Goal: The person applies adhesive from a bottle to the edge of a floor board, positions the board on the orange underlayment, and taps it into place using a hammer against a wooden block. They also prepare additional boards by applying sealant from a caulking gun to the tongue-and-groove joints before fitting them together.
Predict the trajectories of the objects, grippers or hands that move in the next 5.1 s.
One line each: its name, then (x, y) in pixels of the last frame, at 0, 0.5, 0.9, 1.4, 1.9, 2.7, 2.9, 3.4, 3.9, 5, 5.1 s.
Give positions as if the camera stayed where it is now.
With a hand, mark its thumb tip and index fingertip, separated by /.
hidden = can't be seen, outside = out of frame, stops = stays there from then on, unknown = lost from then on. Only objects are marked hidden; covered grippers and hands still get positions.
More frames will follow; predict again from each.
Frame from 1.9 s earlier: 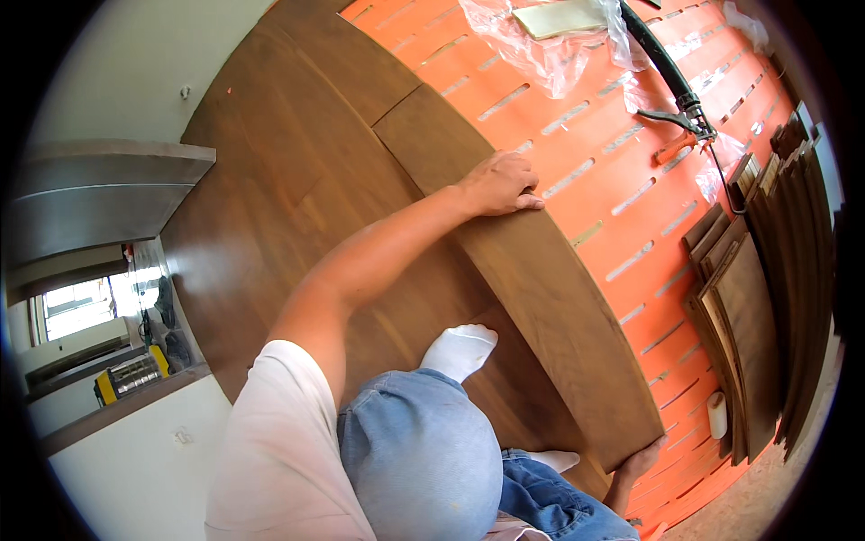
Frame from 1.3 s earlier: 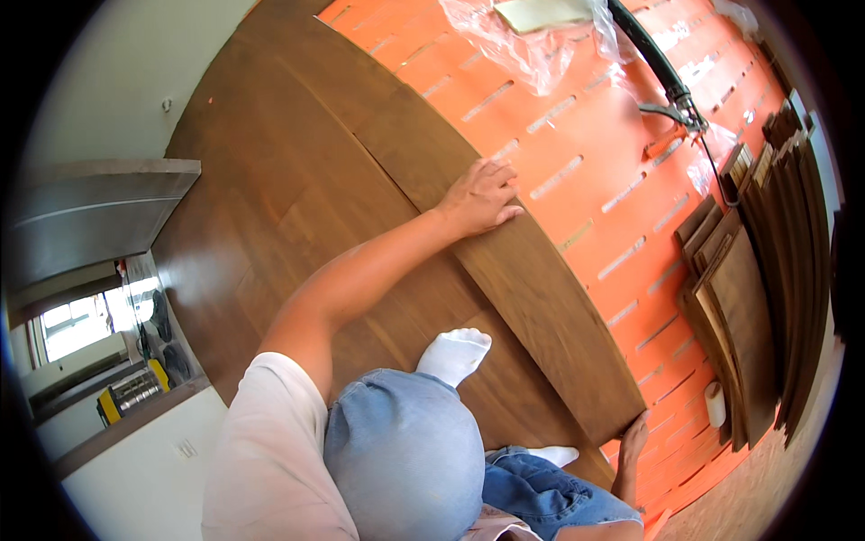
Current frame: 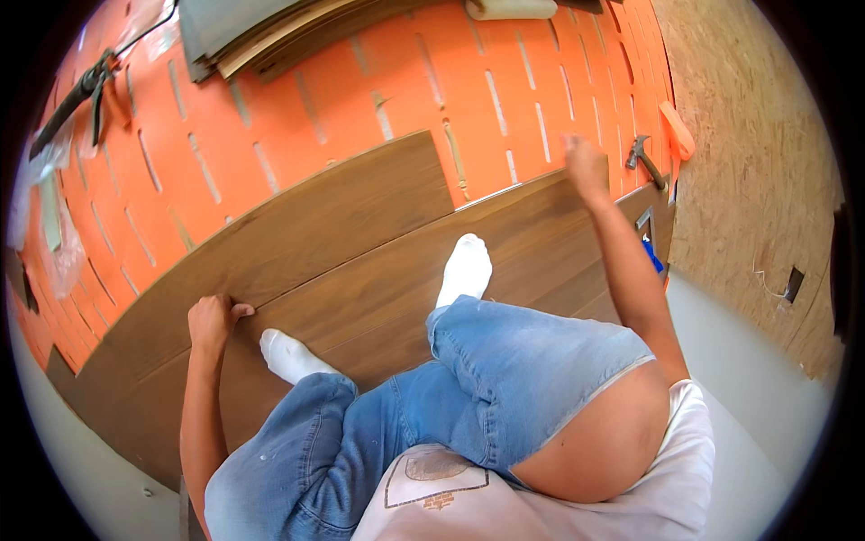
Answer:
brown wooden floor plank: (277, 243) (286, 248) (260, 261) (240, 268) (236, 270) (215, 277) (217, 278) (225, 277) (247, 257) stops
claw hammer: (646, 162) (644, 163) (640, 162) (618, 134) (178, 192) (133, 246) (132, 249) (122, 251) (477, 150) (499, 196) (496, 194)
left hand: (248, 308)/(226, 315) (237, 312)/(235, 315) (244, 311)/(223, 328) (252, 317)/(246, 336) (251, 294)/(263, 331) (252, 295)/(266, 328) (253, 294)/(267, 327) (251, 298)/(262, 328) (252, 300)/(265, 331) (243, 306)/(256, 336) (243, 306)/(256, 335)
right hand: (562, 137)/(569, 146) (647, 163)/(653, 162) (638, 158)/(638, 149) (612, 139)/(613, 133) (223, 147)/(224, 133) (169, 204)/(169, 193) (170, 206)/(171, 196) (164, 193)/(168, 180) (481, 153)/(487, 155) (498, 199)/(501, 197) (497, 199)/(500, 198)

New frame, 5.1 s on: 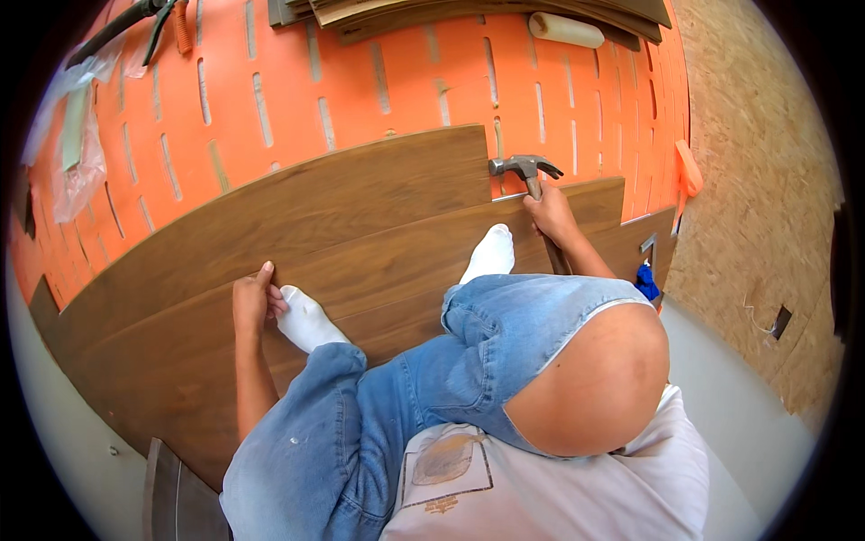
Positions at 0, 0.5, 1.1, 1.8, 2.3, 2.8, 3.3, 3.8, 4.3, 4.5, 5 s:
claw hammer: (535, 189) (588, 149) (593, 125) (595, 132) (565, 114) (556, 126) (544, 141) stops
black caulking gun with orange handle: (124, 22) (124, 22) (124, 22) (124, 22) (124, 22) (124, 22) (118, 20) hidden hidden hidden (31, 239)
left hand: (267, 261)/(275, 293) (272, 262)/(280, 291) (251, 262)/(265, 290) (298, 355)/(296, 339) (201, 408)/(199, 397) (127, 220)/(113, 219) (106, 146)/(84, 153) (93, 88)/(87, 84) (99, 83)/(93, 82) (45, 145)/(62, 111) (37, 256)/(41, 236)
right hand: (530, 198)/(531, 197) (572, 145)/(574, 146) (591, 132)/(589, 126) (588, 139)/(596, 131) (544, 105)/(547, 102) (227, 15)/(238, 17) outside unknown

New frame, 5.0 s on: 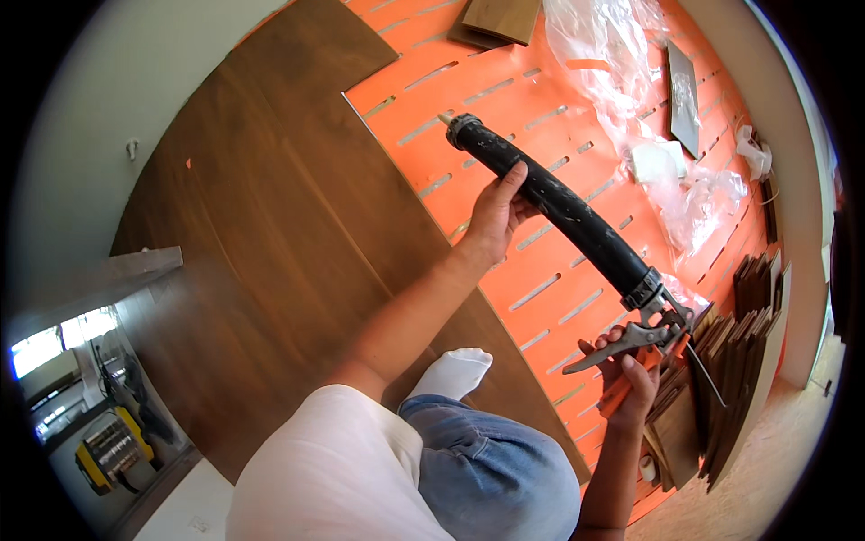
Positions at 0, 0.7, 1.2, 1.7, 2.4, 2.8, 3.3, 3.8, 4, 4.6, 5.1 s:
black caulking gun with orange handle: (584, 227) (547, 133) (564, 138) (611, 224) (605, 368) (606, 406) (599, 410) (619, 395) (621, 393) (641, 402) (632, 471)
left hand: (517, 164)/(537, 177) (466, 93)/(488, 104) (487, 92)/(504, 104) (549, 172)/(562, 180) (571, 326)/(581, 341) (576, 369)/(581, 385) (567, 374)/(568, 394) (600, 351)/(598, 370) (599, 350)/(598, 368) (624, 364)/(622, 382) (627, 437)/(620, 456)
right hand: (629, 359)/(628, 325) (615, 205)/(596, 212) (649, 216)/(604, 218) (704, 331)/(656, 311) (646, 472)/(636, 462) (624, 510)/(615, 501) (611, 512)/(599, 509) (623, 500)/(611, 501) (627, 502)/(613, 495) (655, 526)/(631, 504) outside

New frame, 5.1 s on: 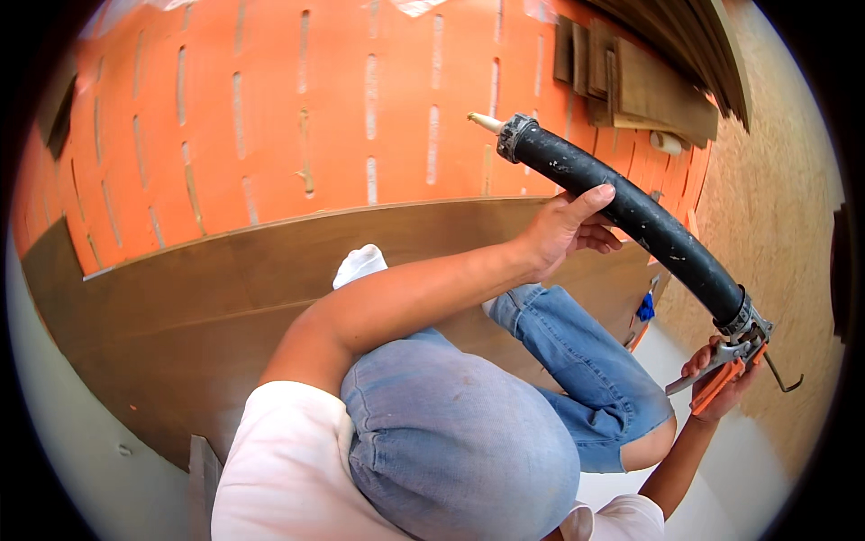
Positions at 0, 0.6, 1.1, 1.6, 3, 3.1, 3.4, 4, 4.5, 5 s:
black caulking gun with orange handle: (651, 227) (657, 260) (663, 229) (672, 17) outside stops
white glue bottle: (666, 142) (666, 142) (666, 142) (666, 142) (666, 142) (666, 142) (666, 142) (661, 142) (722, 159) (507, 90)
left hand: (605, 185)/(620, 207) (622, 219)/(628, 242) (605, 168)/(609, 177) outside (370, 136)/(373, 148) (451, 90)/(445, 75) (354, 151)/(343, 126) (323, 321)/(306, 315) (341, 291)/(321, 292) (343, 270)/(340, 266)
right hand: (757, 362)/(714, 338) (700, 385)/(676, 361) (680, 339)/(665, 311) (669, 168)/(668, 119) (641, 102)/(631, 94) (686, 121)/(681, 112) (662, 143)/(655, 150) (670, 153)/(664, 146) (712, 173)/(696, 142) (560, 153)/(517, 70)

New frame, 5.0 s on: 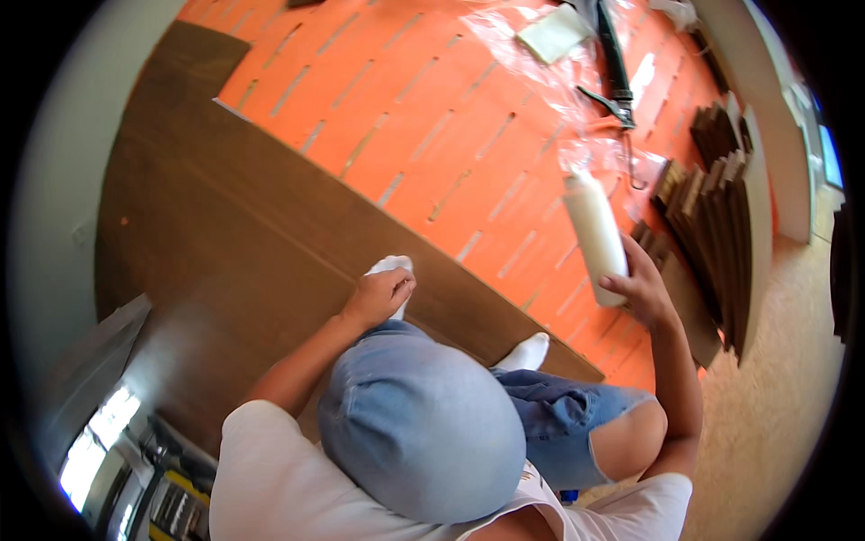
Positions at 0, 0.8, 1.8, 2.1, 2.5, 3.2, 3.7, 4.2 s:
white glue bottle: (596, 237) (381, 98) (284, 83) (267, 88) (268, 86) (393, 148) (563, 281) (599, 313)
left hand: (415, 283)/(413, 280) (377, 103)/(416, 105) (248, 168)/(244, 155) (248, 168)/(243, 155) (249, 168)/(244, 155) (243, 167)/(241, 155) (229, 170)/(226, 157) (234, 163)/(224, 154)
right hand: (603, 279)/(601, 235) (402, 121)/(424, 92) (298, 75)/(313, 70) (280, 78)/(294, 74) (280, 76)/(294, 72) (418, 162)/(425, 151) (560, 292)/(566, 283) (580, 330)/(591, 312)

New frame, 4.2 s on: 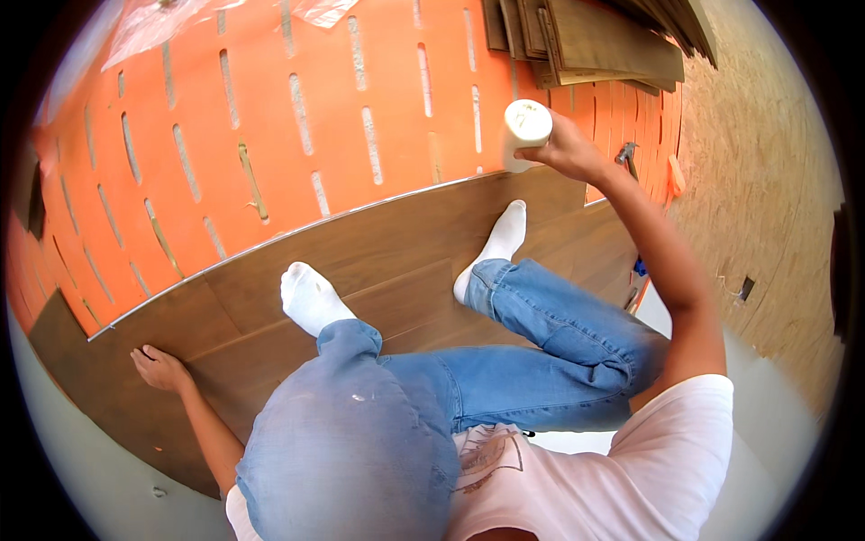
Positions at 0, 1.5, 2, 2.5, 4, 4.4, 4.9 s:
white glue bottle: (524, 133) outside (614, 149) (648, 125) stops
brown wooden floor plank: outside outside outside outside outside outside (656, 11)
right hand: (522, 154)/(519, 121) (477, 18)/(468, 7) (589, 151)/(590, 134) (636, 119)/(639, 111) (600, 28)/(605, 25) (598, 27)/(603, 22) (667, 53)/(651, 34)

